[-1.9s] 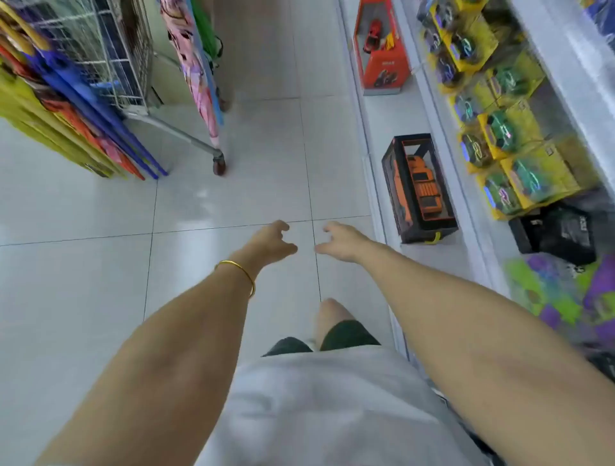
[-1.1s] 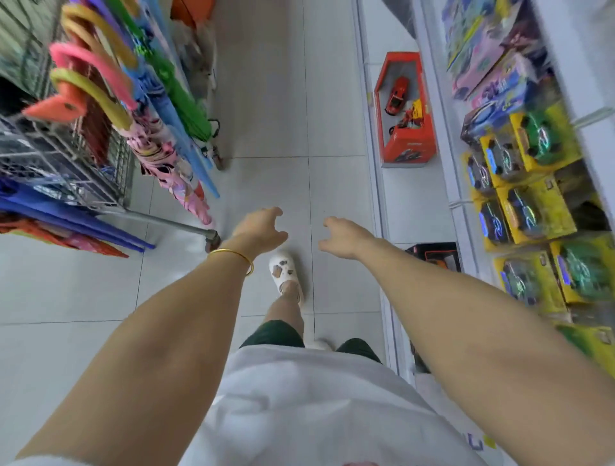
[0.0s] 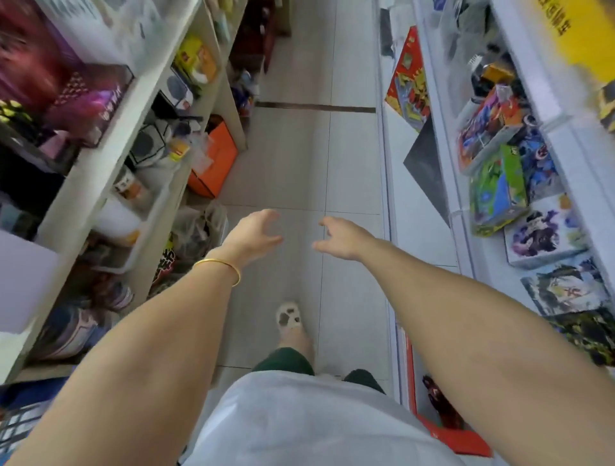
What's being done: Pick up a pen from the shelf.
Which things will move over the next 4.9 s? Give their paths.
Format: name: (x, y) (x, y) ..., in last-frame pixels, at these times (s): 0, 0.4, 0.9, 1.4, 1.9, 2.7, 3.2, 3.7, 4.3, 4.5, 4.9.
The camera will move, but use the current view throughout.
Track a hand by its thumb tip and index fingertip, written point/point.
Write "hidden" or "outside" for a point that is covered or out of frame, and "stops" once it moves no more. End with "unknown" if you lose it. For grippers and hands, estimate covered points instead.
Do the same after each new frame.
left hand: (279, 238)/(275, 214) (286, 111)/(282, 99) (287, 18)/(280, 10) outside outside outside outside outside outside outside outside
right hand: (312, 243)/(321, 220) (309, 117)/(317, 111) (305, 25)/(308, 23) outside outside outside outside outside outside outside outside

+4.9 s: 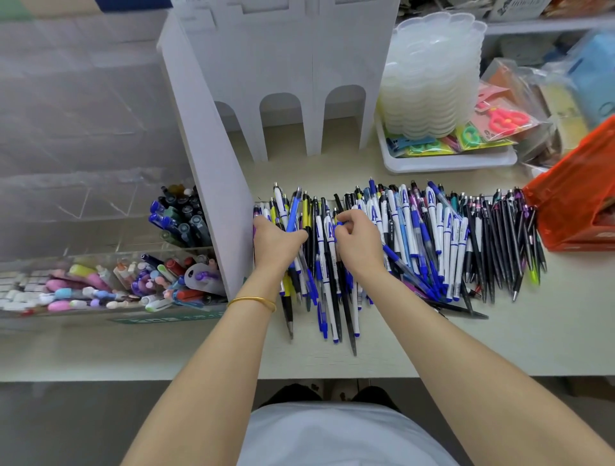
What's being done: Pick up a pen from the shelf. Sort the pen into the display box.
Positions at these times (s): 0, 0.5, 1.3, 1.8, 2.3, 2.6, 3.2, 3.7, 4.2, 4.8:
bunch of assorted pens: (289, 240) (288, 179) (300, 147) (300, 142) (305, 127) (321, 126) (320, 127) (331, 171) (328, 210) (330, 209)
left hand: (300, 232)/(273, 222) (307, 176)/(283, 161) (317, 139)/(293, 118) (327, 142)/(299, 118) (329, 140)/(309, 119) (347, 144)/(323, 113) (339, 169)/(330, 137) (348, 205)/(337, 189) (333, 235)/(336, 215) (349, 216)/(350, 206)
right hand: (341, 225)/(336, 214) (346, 229)/(339, 229) (342, 199)/(311, 214) (324, 192)/(317, 196) (328, 179)/(306, 186) (343, 167)/(315, 164) (353, 151)/(326, 151) (320, 117)/(338, 72) (391, 110)/(400, 97) (351, 166)/(351, 173)

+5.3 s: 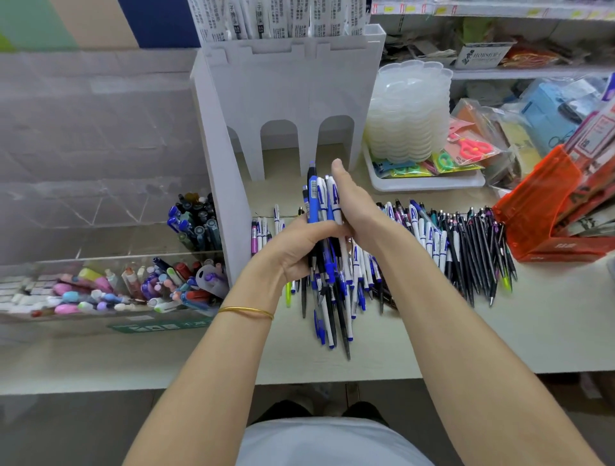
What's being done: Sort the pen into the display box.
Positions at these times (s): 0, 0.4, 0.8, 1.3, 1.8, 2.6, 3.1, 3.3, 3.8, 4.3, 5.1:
bunch of assorted pens: (324, 226) (300, 248) (190, 252) (42, 189) (7, 128) outside (7, 104) (24, 105) (26, 118) (4, 137) outside
pair of yellow and black pens: hidden hidden hidden hidden outside outside outside outside (88, 48) outside outside
left hand: (350, 233)/(349, 226) (332, 266)/(339, 250) (198, 271)/(245, 243) (69, 199)/(68, 194) (46, 145)/(50, 129) (8, 113)/(13, 85) (39, 106)/(39, 82) (57, 107)/(61, 85) (45, 126)/(77, 114) (23, 148)/(45, 130) outside/(1, 161)
right hand: (328, 164)/(308, 201) (299, 177)/(269, 168) (150, 179)/(133, 151) (13, 119)/(3, 97) (60, 14)/(46, 35) outside outside outside outside outside outside

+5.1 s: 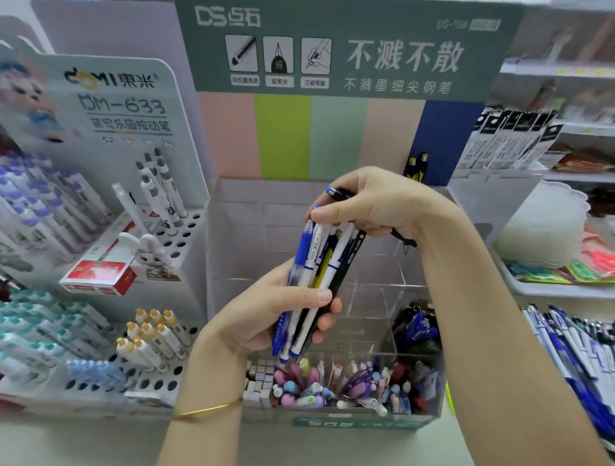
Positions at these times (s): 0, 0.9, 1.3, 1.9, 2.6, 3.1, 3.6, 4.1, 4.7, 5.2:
bunch of assorted pens: (312, 283) (298, 266) (294, 259) (331, 222) (334, 233) (328, 231) (314, 241) (326, 259) (338, 257) (334, 257)
pair of blue and black pens: (360, 209) (375, 245) (351, 244) (413, 122) (378, 177) (369, 202) (367, 194) (364, 187) stops
bunch of white pens with blue markings: hidden hidden hidden hidden hidden hidden (314, 235) (335, 254) (354, 263) (373, 252)
left hand: (336, 301)/(339, 277) (325, 270)/(331, 253) (329, 257)/(337, 248) (343, 246)/(337, 226) (330, 251)/(328, 230) (334, 248)/(326, 237) (340, 247)/(327, 232) (362, 277)/(340, 246) (362, 247)/(362, 242) (356, 241)/(358, 246)
right hand: (311, 218)/(314, 221) (326, 203)/(340, 208) (330, 204)/(340, 209) (405, 76)/(412, 94) (356, 160)/(379, 162) (351, 185)/(375, 166) (325, 188)/(331, 162) (320, 233)/(329, 207) (341, 228)/(355, 196) (371, 208)/(388, 194)

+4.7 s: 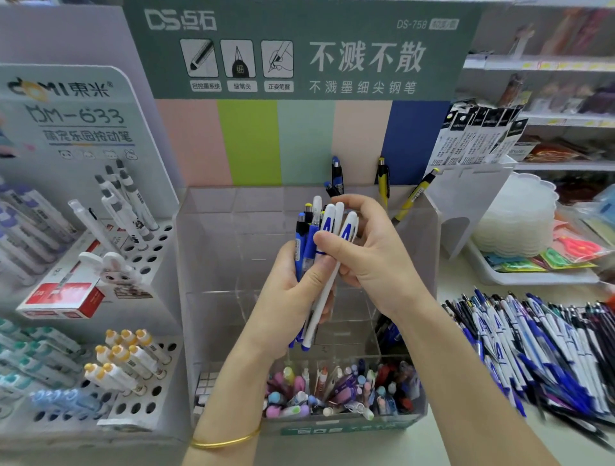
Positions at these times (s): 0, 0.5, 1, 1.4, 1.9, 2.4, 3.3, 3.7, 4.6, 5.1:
bunch of assorted pens: (312, 264) (309, 264) (324, 272) (328, 267) (338, 271) (343, 277) (344, 274) (339, 271) (336, 256) (329, 252)
bunch of white pens with blue markings: (329, 269) (347, 257) (377, 275) (377, 260) (433, 216) (397, 239) (390, 267) stops
yellow and black pens with barcode: hidden hidden hidden hidden (352, 253) (357, 261) (358, 257) (354, 257) (400, 201) (398, 198)
slim black pen: hidden (325, 250) (336, 268) (334, 272) (348, 276) (356, 281) (361, 273) (357, 267) (347, 255) (342, 248)
blue and black pen: hidden hidden hidden hidden hidden hidden (334, 262) (331, 259) (332, 245) (330, 242)
translucent blue pen: hidden hidden hidden hidden (323, 274) (332, 282) (326, 281) (322, 276) (327, 259) (323, 257)
left hand: (334, 253)/(337, 247) (329, 246)/(333, 251) (354, 277)/(345, 268) (366, 264)/(359, 259) (370, 266)/(361, 249) (366, 276)/(373, 253) (362, 270)/(371, 257) (362, 262)/(373, 254) (359, 243)/(373, 240) (347, 228)/(370, 238)
right hand: (313, 235)/(327, 201) (343, 212)/(359, 197) (349, 216)/(341, 210) (375, 198)/(376, 200) (436, 170)/(443, 167) (396, 206)/(405, 210) (388, 202)/(384, 202) (353, 222)/(351, 218) (398, 170)/(399, 161) (395, 166)/(393, 152)

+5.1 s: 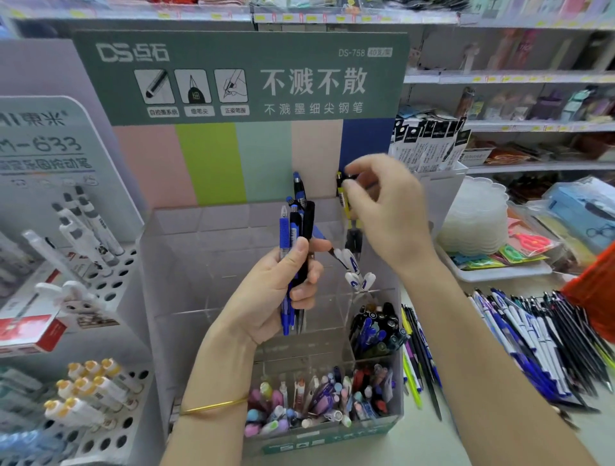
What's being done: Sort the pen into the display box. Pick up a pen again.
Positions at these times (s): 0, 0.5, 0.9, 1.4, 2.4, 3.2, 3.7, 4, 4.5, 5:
bunch of assorted pens: (293, 264) (245, 257) (261, 263) hidden hidden hidden hidden hidden hidden hidden
slim black pen: (305, 259) (325, 219) (316, 275) (324, 278) stops
blue and black pen: (295, 255) (246, 245) (268, 248) (334, 173) (310, 209) stops
translucent blue pen: (285, 269) (241, 262) (254, 271) (259, 269) (307, 219) (262, 289) stops
handful of white and colored pens: hidden hidden hidden hidden hidden hidden hidden (399, 343) (405, 333) (410, 330)
left hand: (307, 240)/(331, 248) (259, 238)/(274, 231) (266, 251)/(280, 249) (272, 242)/(282, 242) (243, 242)/(252, 241) (223, 270)/(232, 263) (413, 319)/(426, 325) (461, 380)/(452, 380) (415, 332)/(368, 327) (417, 341)/(371, 318)
right hand: (349, 179)/(347, 166) (326, 181)/(337, 171) (296, 215)/(301, 211) (334, 145)/(332, 155) (304, 213)/(301, 205) (247, 272)/(274, 268) (439, 322)/(444, 320) (491, 338)/(492, 337) (461, 316)/(456, 320) (449, 301)/(444, 307)

